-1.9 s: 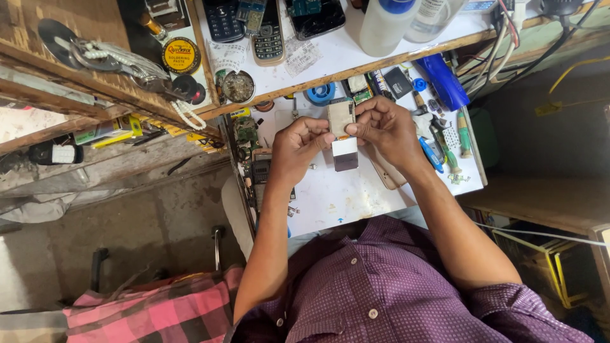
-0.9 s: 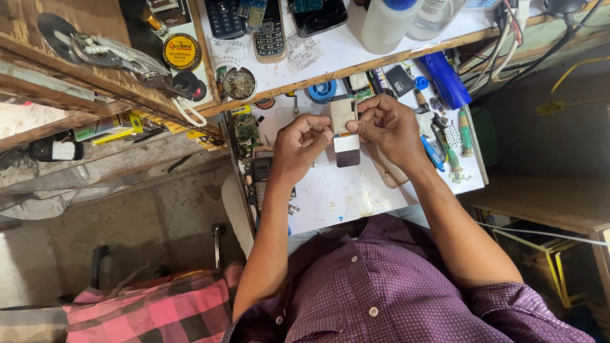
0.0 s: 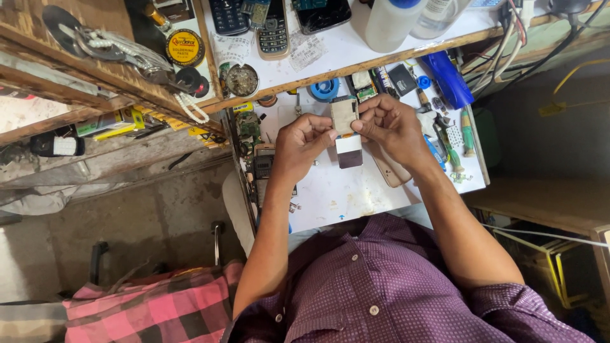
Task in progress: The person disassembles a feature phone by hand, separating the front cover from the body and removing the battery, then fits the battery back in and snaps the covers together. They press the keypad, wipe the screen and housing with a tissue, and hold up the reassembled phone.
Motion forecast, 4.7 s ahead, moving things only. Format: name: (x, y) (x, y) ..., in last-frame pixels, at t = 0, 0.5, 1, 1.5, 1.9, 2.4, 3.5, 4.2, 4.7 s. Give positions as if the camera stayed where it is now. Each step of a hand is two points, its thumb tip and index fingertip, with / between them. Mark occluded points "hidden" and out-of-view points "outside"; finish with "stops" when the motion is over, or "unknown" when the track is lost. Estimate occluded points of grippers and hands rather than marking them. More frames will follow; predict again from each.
feature phone circuit board with screen: (347, 131) (335, 176) (334, 181) (337, 189) (340, 195) (356, 190) (363, 198) (362, 204) (359, 211)
left hand: (336, 134)/(331, 125) (323, 180)/(322, 169) (323, 184)/(321, 173) (324, 191)/(321, 174) (353, 213)/(331, 177) (352, 196)/(355, 168) (339, 184)/(341, 170) (343, 187)/(343, 175) (343, 191)/(342, 183)
right hand: (356, 125)/(358, 113) (346, 173)/(347, 161) (345, 178)/(346, 163) (349, 185)/(350, 171) (352, 194)/(355, 178) (378, 180)/(378, 162) (369, 192)/(369, 168) (369, 198)/(368, 170) (363, 200)/(362, 177)

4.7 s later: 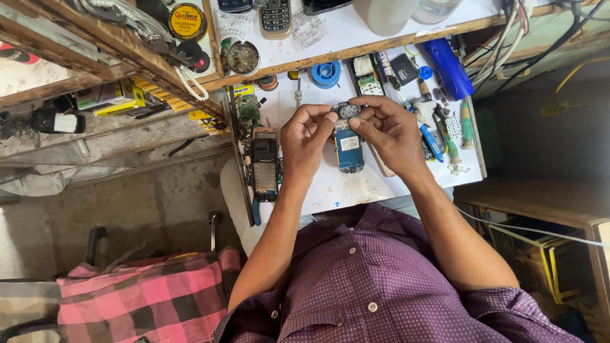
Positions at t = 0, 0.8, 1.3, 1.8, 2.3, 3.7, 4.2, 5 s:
feature phone circuit board with screen: (348, 137) (355, 126) (360, 117) (360, 118) (361, 123) (362, 140) (366, 133) (365, 138)
left hand: (333, 115)/(333, 110) (349, 132)/(343, 112) (357, 136)/(353, 127) (355, 136)/(353, 131) (355, 139)/(351, 132) (339, 133)/(326, 95) (361, 147)/(344, 103) (357, 143)/(356, 126)
right hand: (353, 124)/(352, 102) (364, 113)/(364, 90) (372, 108)/(376, 83) (371, 112)/(376, 88) (370, 123)/(376, 101) (374, 152)/(380, 141) (371, 142)/(379, 125) (372, 144)/(375, 123)

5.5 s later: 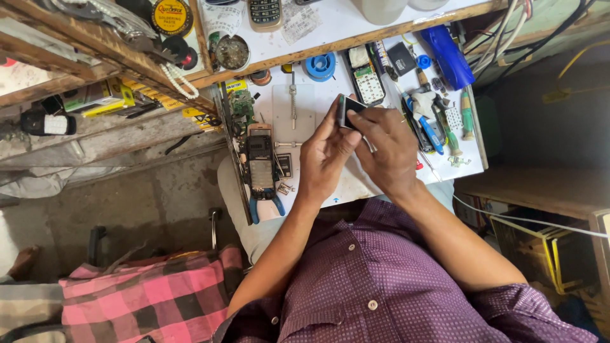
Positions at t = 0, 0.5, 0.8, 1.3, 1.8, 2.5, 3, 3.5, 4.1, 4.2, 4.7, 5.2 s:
feature phone circuit board with screen: (353, 120) (351, 135) (354, 142) (353, 137) (353, 130) (344, 129) (344, 128) (338, 121) (339, 120) (341, 121) (352, 128) (355, 132)
left hand: (355, 136)/(339, 98) (334, 126)/(340, 107) (338, 131)/(342, 121) (347, 134)/(340, 104) (355, 147)/(344, 107) (348, 145)/(335, 107) (346, 145)/(336, 107) (347, 145)/(329, 100) (348, 144)/(329, 100) (346, 145)/(330, 102) (355, 147)/(343, 107) (355, 151)/(347, 109)
right hand: (351, 132)/(353, 112) (368, 118)/(367, 95) (364, 124)/(360, 106) (363, 119)/(363, 104) (367, 110)/(366, 98) (357, 124)/(360, 97) (354, 130)/(361, 101) (354, 155)/(360, 148) (355, 153)/(361, 144) (356, 144)/(365, 135) (363, 109)/(369, 99) (365, 110)/(371, 94)

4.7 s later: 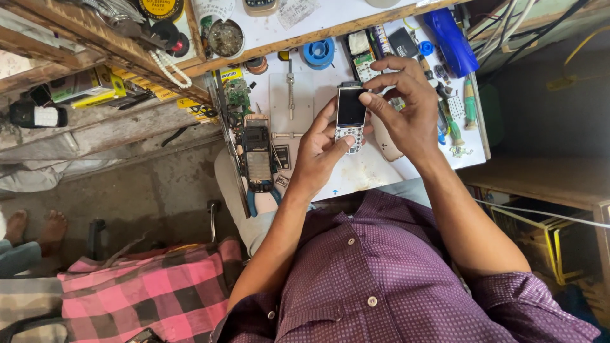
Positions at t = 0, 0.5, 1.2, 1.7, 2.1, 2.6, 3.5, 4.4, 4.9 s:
feature phone circuit board with screen: (351, 117) (353, 121) (353, 127) (349, 135) (349, 134) (339, 128) (338, 122) (354, 129) (355, 128)
crumpled white tissue: (427, 90) (427, 90) (427, 90) (427, 90) (427, 90) (443, 87) (320, 145) (351, 126) (355, 126)
left hand: (354, 137)/(341, 94) (354, 141)/(346, 97) (354, 138)/(353, 103) (342, 133)/(349, 110) (339, 133)/(348, 110) (329, 127)/(336, 105) (335, 139)/(332, 105) (348, 136)/(347, 106) (350, 135)/(349, 105)
right hand: (362, 96)/(368, 86) (364, 97)/(371, 80) (366, 100)/(368, 97) (363, 111)/(366, 104) (371, 112)/(379, 96) (425, 84)/(430, 79) (330, 162)/(322, 145) (363, 137)/(349, 120) (369, 130)/(358, 118)

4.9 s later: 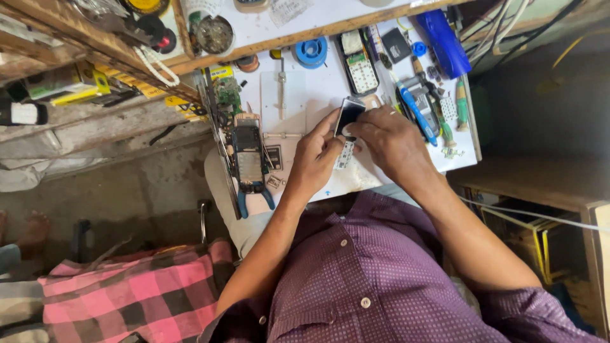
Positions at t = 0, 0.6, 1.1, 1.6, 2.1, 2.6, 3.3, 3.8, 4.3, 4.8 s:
feature phone circuit board with screen: (349, 132) (353, 137) (353, 138) (348, 131) (348, 134) (351, 138) (351, 136) (347, 135) (346, 133) (331, 124)
crumpled white tissue: (349, 131) (347, 116) (344, 120) (345, 132) (347, 136) (344, 135) (354, 112) (349, 119) (343, 129) (420, 67)
left hand: (343, 140)/(343, 109) (346, 140)/(346, 106) (346, 141)/(343, 109) (344, 138)/(340, 106) (342, 141)/(339, 108) (347, 143)/(345, 110) (345, 142)/(342, 109) (339, 139)/(341, 108) (343, 140)/(341, 109) (325, 131)/(325, 99)
right hand: (363, 136)/(352, 123) (364, 123)/(353, 111) (365, 123)/(351, 116) (358, 132)/(351, 126) (361, 137)/(351, 133) (362, 131)/(348, 129) (363, 114)/(357, 109) (365, 126)/(351, 115) (360, 138)/(349, 128) (453, 69)/(448, 52)

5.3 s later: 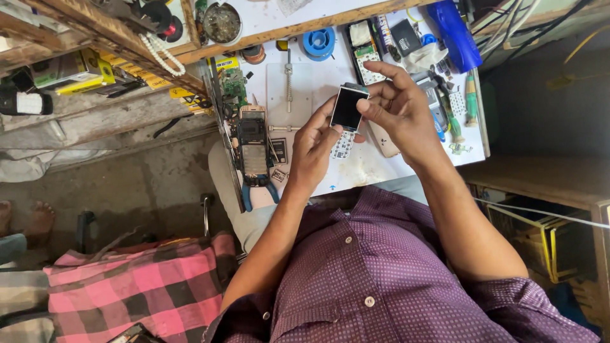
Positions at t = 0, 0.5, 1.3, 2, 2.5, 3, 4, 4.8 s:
feature phone circuit board with screen: (347, 120) (350, 112) (333, 111) (313, 96) (317, 104) (275, 108) (266, 122) (301, 124)
left hand: (340, 128)/(341, 94) (357, 129)/(337, 97) (320, 123)/(329, 105) (294, 109)/(311, 86) (297, 117)/(319, 94) (255, 124)/(274, 96) (250, 139)/(267, 112) (282, 135)/(300, 113)
right hand: (360, 107)/(366, 67) (367, 93)/(376, 59) (364, 86)/(360, 59) (364, 112)/(359, 105) (363, 119)/(357, 113) (419, 91)/(407, 111) (440, 104)/(435, 87) (434, 113)/(430, 77)

